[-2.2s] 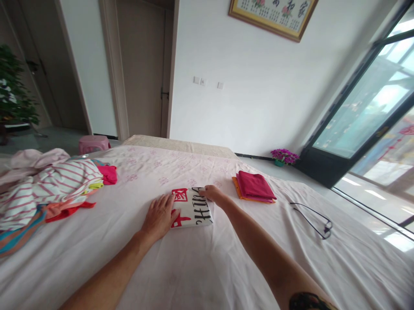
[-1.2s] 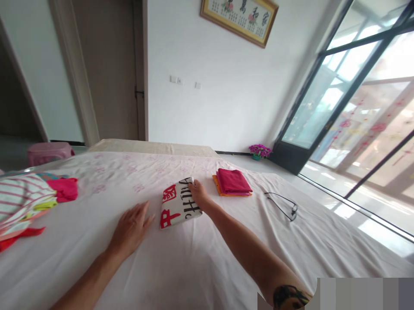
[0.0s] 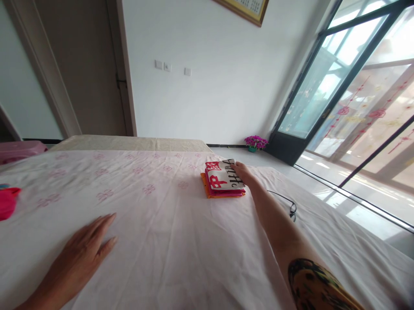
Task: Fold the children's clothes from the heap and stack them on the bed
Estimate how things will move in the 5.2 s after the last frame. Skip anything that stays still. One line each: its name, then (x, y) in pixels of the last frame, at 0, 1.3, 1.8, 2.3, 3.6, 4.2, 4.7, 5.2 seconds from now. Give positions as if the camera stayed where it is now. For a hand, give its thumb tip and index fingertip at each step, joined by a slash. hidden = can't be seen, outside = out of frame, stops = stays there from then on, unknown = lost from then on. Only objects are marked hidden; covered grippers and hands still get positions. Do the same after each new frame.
white top with red stripes: outside outside outside outside outside (64, 265) (74, 260) (80, 255)
left hand: (112, 239)/(113, 216) (113, 237)/(117, 220) (112, 236)/(117, 220) (110, 236)/(116, 220) outside (35, 273)/(50, 253) (48, 277)/(51, 258) (8, 273)/(30, 264)
right hand: (230, 165)/(230, 167) (215, 175)/(213, 169) (216, 174)/(216, 168) (216, 174)/(215, 169) (166, 221)/(166, 209) stops

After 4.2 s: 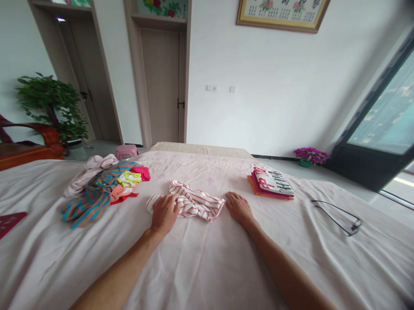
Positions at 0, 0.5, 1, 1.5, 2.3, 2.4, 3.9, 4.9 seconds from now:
white top with red stripes: (188, 203) (189, 203) (189, 203) (189, 203) (187, 203) (187, 203) (195, 208) (205, 200)
left hand: (179, 202)/(180, 197) (181, 207)/(179, 200) (169, 199)/(172, 200) (182, 206)/(181, 204) (178, 199)/(175, 194) (181, 200)/(178, 192) (168, 200)/(169, 195) (172, 200)/(173, 192)
right hand: (228, 201)/(226, 195) (229, 202)/(227, 196) (229, 201)/(227, 196) (227, 200)/(222, 202) (217, 208)/(214, 203) (216, 209)/(214, 203) (225, 202)/(224, 205) (222, 173)/(221, 176)

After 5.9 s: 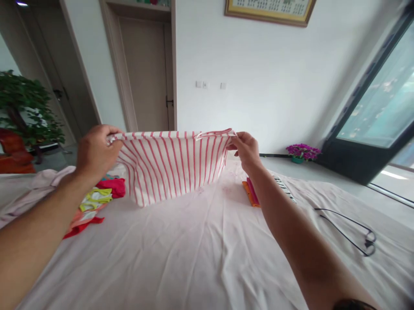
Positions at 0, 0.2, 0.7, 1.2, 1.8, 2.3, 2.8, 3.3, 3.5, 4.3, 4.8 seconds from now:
white top with red stripes: (173, 164) (184, 162) (186, 197) (185, 208) (186, 205) (184, 207) (186, 208) (185, 209) (185, 209) (186, 206) (187, 195)
left hand: (122, 142)/(123, 138) (128, 173)/(135, 166) (140, 224)/(147, 220) (134, 241)/(139, 241) (174, 208)/(177, 204) (162, 197)/(158, 189) (170, 190)/(168, 180) (156, 200)/(156, 190) (143, 216)/(148, 203) (136, 228)/(140, 223) (151, 197)/(147, 195)
right hand: (231, 136)/(232, 141) (239, 162)/(238, 163) (235, 211)/(226, 207) (243, 223)/(237, 223) (199, 225)/(189, 218) (212, 203)/(212, 192) (218, 203)/(218, 193) (223, 203)/(222, 192) (231, 199)/(227, 194) (238, 214)/(235, 213) (229, 194)/(229, 193)

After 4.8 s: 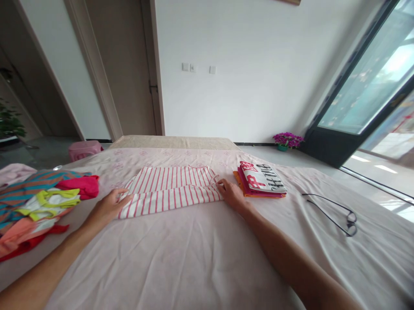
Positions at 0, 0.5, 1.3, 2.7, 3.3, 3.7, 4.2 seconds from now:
white top with red stripes: (173, 189) (170, 194) (168, 202) (170, 201) (171, 210) (170, 213) (167, 215)
left hand: (130, 195)/(126, 192) (122, 207)/(125, 195) (124, 207)/(126, 203) (114, 234)/(131, 234) (148, 233)/(155, 211) (134, 219)/(141, 210) (139, 187)/(140, 179)
right hand: (220, 185)/(219, 184) (222, 196)/(220, 189) (206, 196)/(208, 199) (222, 211)/(216, 213) (191, 223)/(186, 204) (207, 203)/(203, 200) (196, 179)/(194, 176)

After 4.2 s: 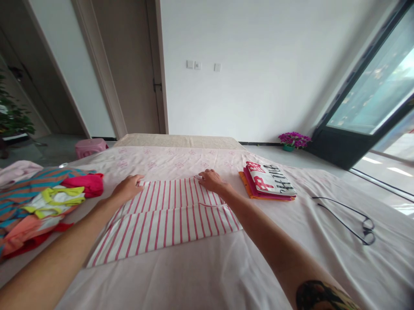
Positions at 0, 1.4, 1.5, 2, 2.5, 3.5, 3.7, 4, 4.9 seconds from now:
left hand: (142, 187)/(144, 178) (124, 220)/(126, 220) (123, 217)/(128, 214) (125, 219)/(121, 218) (123, 229)/(121, 224) (120, 238)/(124, 222) unknown
right hand: (200, 180)/(199, 177) (212, 211)/(212, 213) (217, 203)/(214, 205) (218, 205)/(216, 208) (219, 210)/(223, 207) (229, 216)/(226, 211) (230, 214)/(227, 209) (208, 216)/(207, 213) (222, 194)/(217, 195)

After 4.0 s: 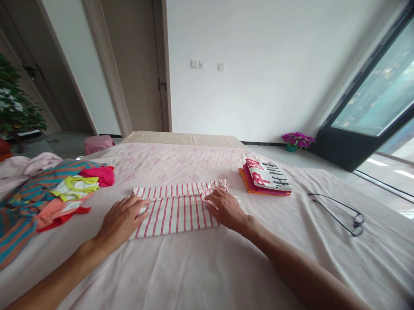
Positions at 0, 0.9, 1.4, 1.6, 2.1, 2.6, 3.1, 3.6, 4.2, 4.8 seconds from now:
left hand: (146, 210)/(149, 205) (142, 200)/(144, 201) (136, 205)/(142, 206) (156, 194)/(163, 195) (176, 211)/(177, 196) (147, 211)/(147, 196) (144, 211)/(144, 196) (147, 214)/(158, 204) (145, 212)/(153, 208) (131, 208)/(121, 202)
right hand: (209, 204)/(208, 202) (222, 187)/(218, 189) (227, 193)/(218, 192) (213, 186)/(204, 183) (201, 204)/(201, 190) (218, 198)/(219, 186) (204, 209)/(201, 195) (203, 208)/(194, 196) (209, 204)/(211, 190) (214, 200)/(214, 191)

